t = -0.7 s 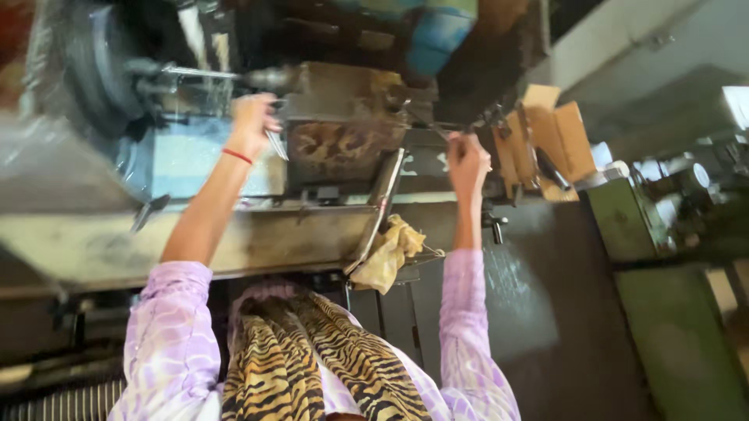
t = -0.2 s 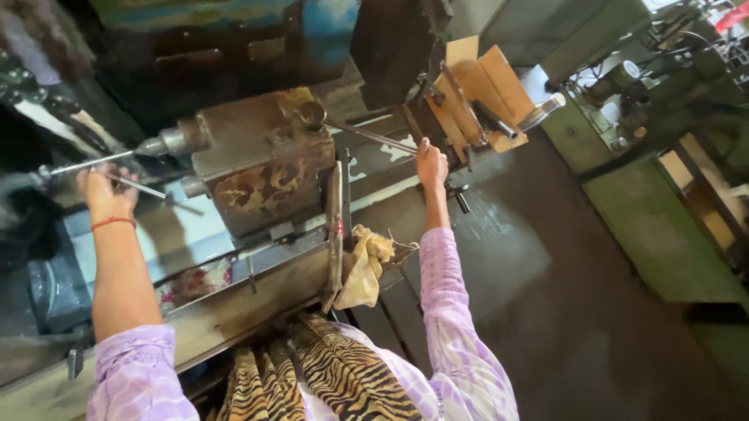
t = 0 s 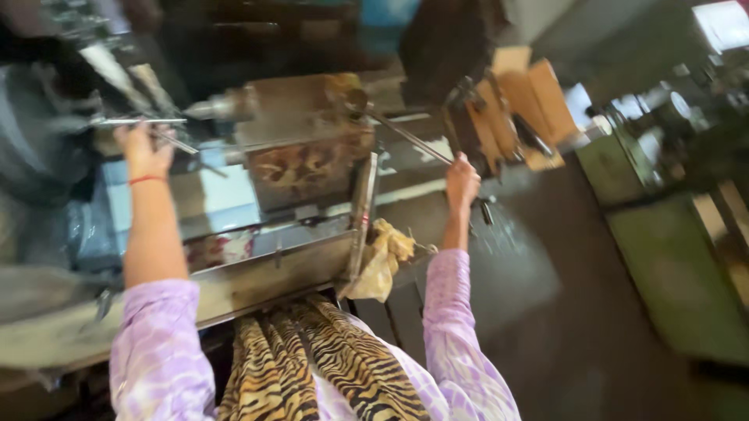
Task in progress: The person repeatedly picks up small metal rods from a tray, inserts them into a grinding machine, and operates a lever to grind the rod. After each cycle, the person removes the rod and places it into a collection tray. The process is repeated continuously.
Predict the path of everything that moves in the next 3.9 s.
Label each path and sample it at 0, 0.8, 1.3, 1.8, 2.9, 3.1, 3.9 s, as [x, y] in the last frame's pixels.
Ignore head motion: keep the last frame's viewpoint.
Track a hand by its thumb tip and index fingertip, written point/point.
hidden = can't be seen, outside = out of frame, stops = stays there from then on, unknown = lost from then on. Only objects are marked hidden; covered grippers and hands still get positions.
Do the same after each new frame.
long steel lever: [412, 138] [419, 123] [420, 133] stops
small steel rod: [140, 120] [139, 118] [142, 122] [128, 186] outside outside hidden
small steel rod: [172, 140] [143, 106] [142, 109] [142, 109] hidden hidden hidden
ring-shaped metal drive clamp: [97, 122] [93, 124] [96, 127] [111, 207] outside outside outside
left hand: [147, 101]/[123, 90] [122, 89]/[92, 93] [112, 84]/[94, 96] [141, 199]/[148, 218] outside outside outside
right hand: [463, 151]/[458, 162] [470, 129]/[466, 143] [454, 163]/[478, 155] [409, 262]/[405, 269] outside outside outside

